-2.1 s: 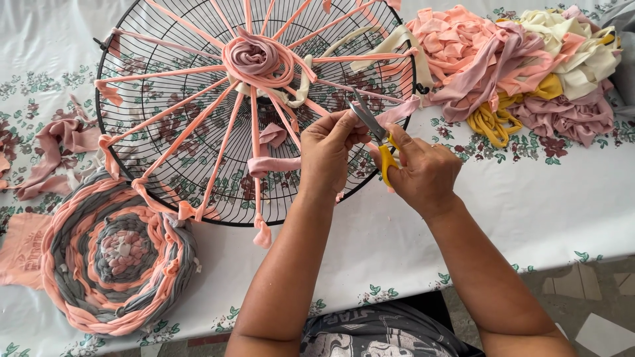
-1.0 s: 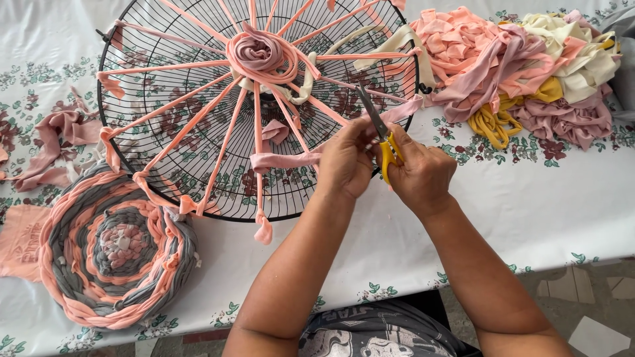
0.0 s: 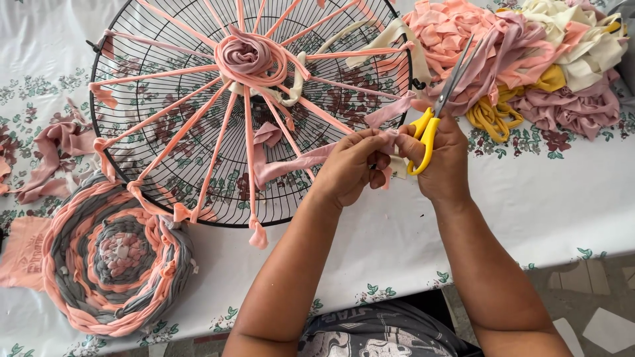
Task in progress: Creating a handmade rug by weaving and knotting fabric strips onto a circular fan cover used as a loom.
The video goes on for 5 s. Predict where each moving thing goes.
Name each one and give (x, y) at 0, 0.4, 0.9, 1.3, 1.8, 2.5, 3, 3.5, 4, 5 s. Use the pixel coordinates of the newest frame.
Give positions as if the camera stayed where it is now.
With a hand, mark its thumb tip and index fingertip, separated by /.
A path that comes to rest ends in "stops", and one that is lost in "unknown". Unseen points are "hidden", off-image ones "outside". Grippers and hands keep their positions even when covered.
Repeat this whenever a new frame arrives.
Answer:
yellow-handled scissors: (436, 112) (429, 118) (411, 124) (432, 121) (452, 104) (431, 119) (498, 111) (494, 97) (419, 131) (459, 66)
mauve fabric strip: (283, 168) (281, 175) (283, 174) (284, 174) (278, 176) (274, 178) (286, 172) (274, 177) (279, 175) (279, 177)
cream fabric strip: (398, 168) (398, 168) (398, 168) (398, 168) (398, 168) (414, 161) (452, 163) (435, 127) (411, 158) (422, 174)
left hand: (384, 136)/(390, 141) (384, 149)/(382, 141) (382, 141)/(384, 143) (390, 162)/(387, 169) (363, 127)/(366, 124) (358, 118)/(353, 104) (412, 183)/(409, 136) (366, 131)/(349, 112) (387, 147)/(377, 131) (383, 137)/(376, 124)
right hand: (399, 138)/(415, 105) (393, 145)/(406, 113) (377, 154)/(387, 122) (403, 143)/(415, 111) (413, 133)/(431, 105) (412, 137)/(425, 120) (476, 156)/(475, 125) (462, 132)/(466, 105) (391, 161)/(397, 132) (453, 77)/(467, 70)

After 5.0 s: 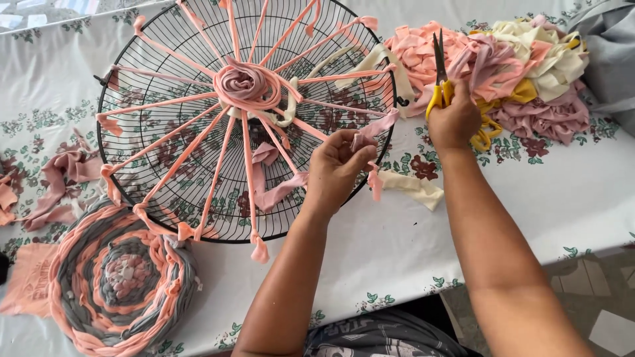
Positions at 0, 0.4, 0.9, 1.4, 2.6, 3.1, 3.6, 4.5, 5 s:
yellow-handled scissors: (442, 81) (401, 123) (396, 123) (439, 119) (434, 116) (429, 116) (419, 118) (369, 142) (368, 138)
mauve fabric strip: (278, 192) (280, 188) (268, 196) (263, 193) (274, 193) (272, 193) (274, 193) (267, 193) (268, 192)
long pink fabric strip: (471, 69) (436, 94) (421, 94) (423, 99) (425, 100) (426, 98) (426, 105) (414, 94) (413, 92)
left hand: (373, 149)/(367, 138) (376, 148)/(360, 124) (349, 139)/(341, 131) (343, 138)/(323, 116) (371, 146)/(345, 120) (366, 142)/(340, 125) (365, 139)/(345, 121) (340, 130)/(318, 122) (335, 127)/(315, 118)
right hand: (436, 91)/(449, 85) (375, 139)/(388, 129) (371, 132)/(387, 107) (387, 137)/(396, 128) (379, 136)/(398, 125) (376, 143)/(392, 126) (381, 145)/(391, 132) (363, 161)/(371, 129) (369, 157)/(372, 120)

